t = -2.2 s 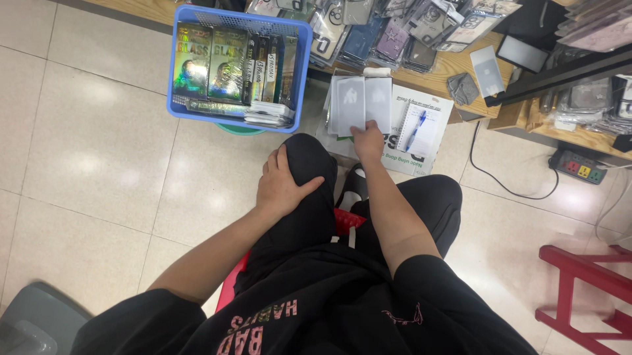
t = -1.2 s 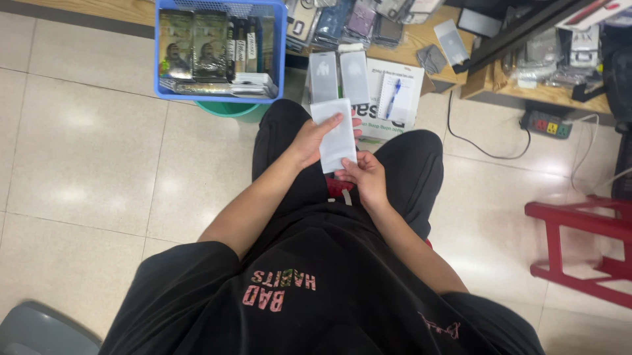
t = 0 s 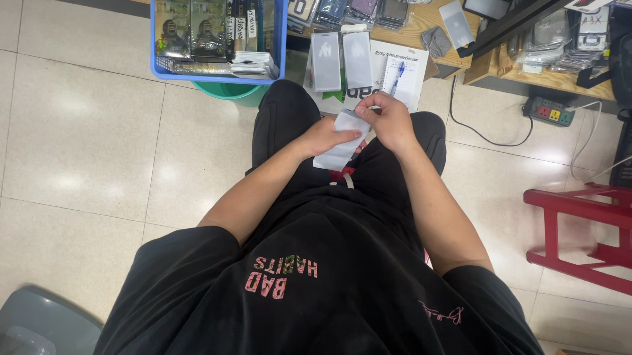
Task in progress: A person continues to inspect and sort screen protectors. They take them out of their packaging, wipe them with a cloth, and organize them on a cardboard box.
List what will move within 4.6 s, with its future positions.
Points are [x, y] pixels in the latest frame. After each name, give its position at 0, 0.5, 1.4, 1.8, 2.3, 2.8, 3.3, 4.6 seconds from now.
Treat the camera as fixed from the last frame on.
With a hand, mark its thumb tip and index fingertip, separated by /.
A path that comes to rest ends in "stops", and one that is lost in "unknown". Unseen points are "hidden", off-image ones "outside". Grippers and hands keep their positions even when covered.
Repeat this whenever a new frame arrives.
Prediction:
white paper sleeve: [340, 144] [341, 143] [340, 147] [342, 146] [348, 163] [347, 186] [342, 131] [354, 156]
translucent plastic sleeve: [350, 114] [355, 114] [362, 106] [375, 92] [385, 108] [363, 142] [359, 145] [356, 155]
black screen protector with gorilla print: hidden [362, 105] [366, 100] [375, 92] [385, 108] [363, 142] [359, 145] [394, 90]
left hand: [369, 145]/[368, 140] [367, 141]/[368, 140] [365, 144]/[368, 143] [359, 137]/[368, 137] [347, 117]/[373, 130] [348, 131]/[379, 155] [353, 134]/[376, 157] [358, 144]/[377, 163]
right hand: [359, 113]/[360, 111] [379, 90]/[378, 92] [361, 119]/[370, 91] [388, 87]/[392, 68] [410, 84]/[408, 62] [385, 117]/[380, 104] [382, 119]/[381, 113] [426, 66]/[428, 70]

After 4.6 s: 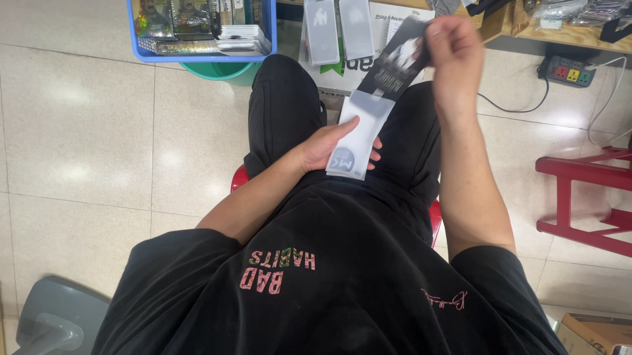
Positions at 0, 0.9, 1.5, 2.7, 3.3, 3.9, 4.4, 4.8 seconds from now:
white paper sleeve: [355, 138] [338, 102] [343, 120] [340, 112] [342, 105] [343, 123] [343, 120] [344, 127]
translucent plastic sleeve: [357, 136] [342, 164] [338, 154] [347, 163] [344, 170] [345, 159] stops
black screen protector with gorilla print: [397, 63] [354, 121] [359, 127] [355, 119] [354, 126] [375, 123] [366, 129] [366, 127]
left hand: [360, 124]/[381, 143] [341, 104]/[377, 124] [371, 134]/[366, 112] [329, 101]/[381, 124] [335, 104]/[379, 123] [347, 121]/[359, 126] [351, 123]/[366, 127] [345, 106]/[386, 127]
right hand: [433, 32]/[435, 37] [372, 90]/[373, 88] [370, 101]/[371, 95] [373, 89]/[372, 80] [367, 100]/[367, 92] [398, 100]/[401, 93] [383, 105]/[385, 101] [378, 101]/[379, 93]

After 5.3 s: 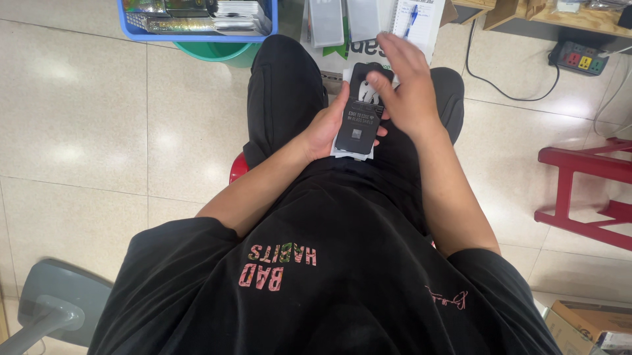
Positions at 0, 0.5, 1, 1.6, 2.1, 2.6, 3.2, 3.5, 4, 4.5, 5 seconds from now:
white paper sleeve: [347, 84] [337, 90] [328, 97] [310, 62] outside outside [321, 20] [310, 33] [325, 33] [340, 39] [351, 54]
translucent plastic sleeve: [346, 154] [342, 132] [339, 108] hidden hidden hidden hidden hidden hidden hidden hidden
black screen protector with gorilla print: [361, 109] [354, 73] [333, 51] [328, 52] [334, 51] [340, 51] [349, 54] [349, 60] [354, 70] [367, 67] [368, 101]
left hand: [348, 87]/[387, 118] [332, 59]/[372, 68] [303, 38]/[359, 38] [298, 44]/[349, 38] [291, 36]/[361, 42] [298, 34]/[365, 43] [312, 36]/[362, 34] [310, 43]/[361, 38] [322, 50]/[367, 46] [340, 63]/[370, 60] [364, 68]/[396, 105]
right hand: [371, 82]/[378, 48] [329, 151]/[337, 82] [347, 143]/[354, 87] [341, 139]/[352, 81] [340, 135]/[350, 75] [339, 138]/[350, 77] [342, 137]/[348, 68] [335, 150]/[338, 80] [345, 129]/[358, 60] [347, 133]/[349, 64] [395, 118]/[394, 47]

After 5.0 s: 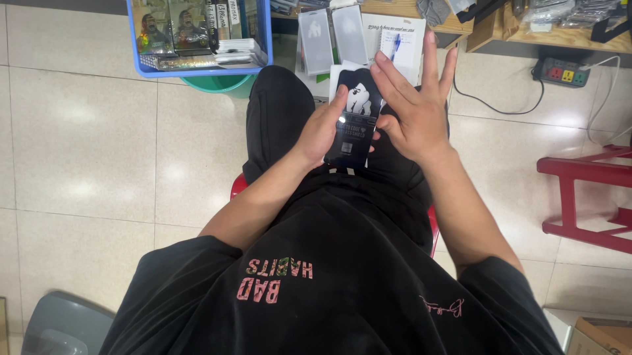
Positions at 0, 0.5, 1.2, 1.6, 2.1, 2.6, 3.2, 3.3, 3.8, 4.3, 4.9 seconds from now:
white paper sleeve: [335, 79] [310, 60] [328, 45] [347, 75] [349, 98] [352, 84] [344, 75] [344, 68] [295, 46] [359, 72] [350, 85]
translucent plastic sleeve: hidden hidden hidden hidden [357, 151] hidden hidden hidden [310, 36] hidden hidden
black screen protector with gorilla print: [354, 118] [339, 96] [353, 84] [362, 117] [383, 108] [362, 101] [359, 110] [355, 109] [326, 90] [358, 124] hidden
left hand: [347, 90]/[380, 121] [320, 69]/[356, 75] [323, 60]/[370, 73] [342, 85]/[390, 110] [356, 99]/[376, 105] [352, 96]/[371, 95] [336, 88]/[371, 90] [335, 86]/[355, 88] [288, 63]/[342, 61] [357, 79]/[368, 98] [360, 97]/[365, 77]
right hand: [378, 131]/[372, 70] [356, 173]/[349, 118] [341, 168]/[337, 105] [397, 96]/[418, 36] [385, 100]/[397, 93] [359, 116]/[370, 86] [350, 139]/[356, 82] [357, 132]/[369, 74] [336, 186]/[325, 139] [369, 147]/[371, 89] [388, 135]/[361, 121]

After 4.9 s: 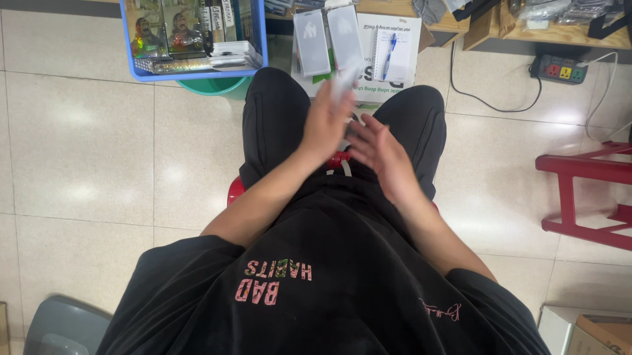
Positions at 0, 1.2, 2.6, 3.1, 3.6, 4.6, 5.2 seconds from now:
white paper sleeve: [346, 87] [339, 121] [350, 143] [338, 122] [332, 119] stops
translucent plastic sleeve: hidden [366, 128] [365, 163] [366, 148] [361, 148] [359, 146] [360, 138]
black screen protector with gorilla print: hidden [456, 88] [396, 107] [431, 89] [446, 91] [437, 99] [443, 97]
left hand: [356, 98]/[361, 79] [340, 125]/[351, 131] [357, 155]/[363, 145] [362, 144]/[364, 127] [356, 138]/[359, 127] [361, 140]/[358, 121] [359, 135]/[355, 116]
right hand: [384, 137]/[358, 122] [489, 99]/[475, 90] [423, 108]/[415, 105] [459, 98]/[445, 90] [476, 98]/[461, 90] [465, 106]/[453, 99] [470, 105]/[464, 99]

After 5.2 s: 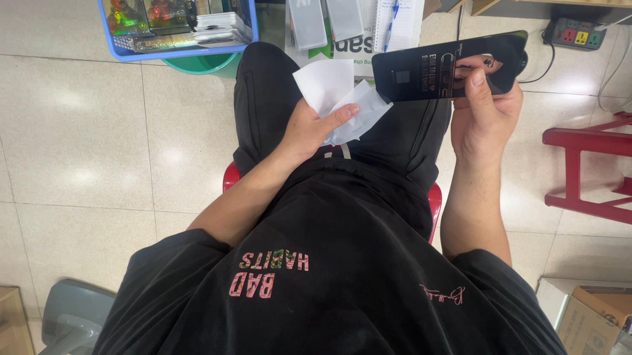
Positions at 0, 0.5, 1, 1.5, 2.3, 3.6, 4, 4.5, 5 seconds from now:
white paper sleeve: [325, 93] [331, 95] [323, 92] [328, 93] [337, 93] [336, 82] [344, 117] [342, 110] [358, 116]
translucent plastic sleeve: [357, 116] [360, 117] [359, 106] [357, 114] [345, 130] [346, 136] [391, 112] [450, 80] [440, 54]
black screen protector with gorilla print: [448, 68] [437, 60] [429, 64] [425, 65] [406, 76] [347, 136] [391, 112] [450, 80] [440, 54]
left hand: [356, 113]/[351, 92] [359, 114]/[353, 93] [350, 105]/[347, 87] [350, 103]/[351, 88] [352, 115]/[361, 105] [355, 109]/[358, 102] [346, 108]/[365, 112] [345, 115]/[344, 127] [355, 127]/[351, 134]
right hand: [478, 77]/[472, 71] [468, 68]/[458, 61] [458, 71]/[452, 64] [460, 63]/[447, 62] [432, 67]/[429, 67] [367, 114]/[371, 99] [416, 80]/[423, 79] [503, 62]/[509, 65] [500, 45]/[500, 50]

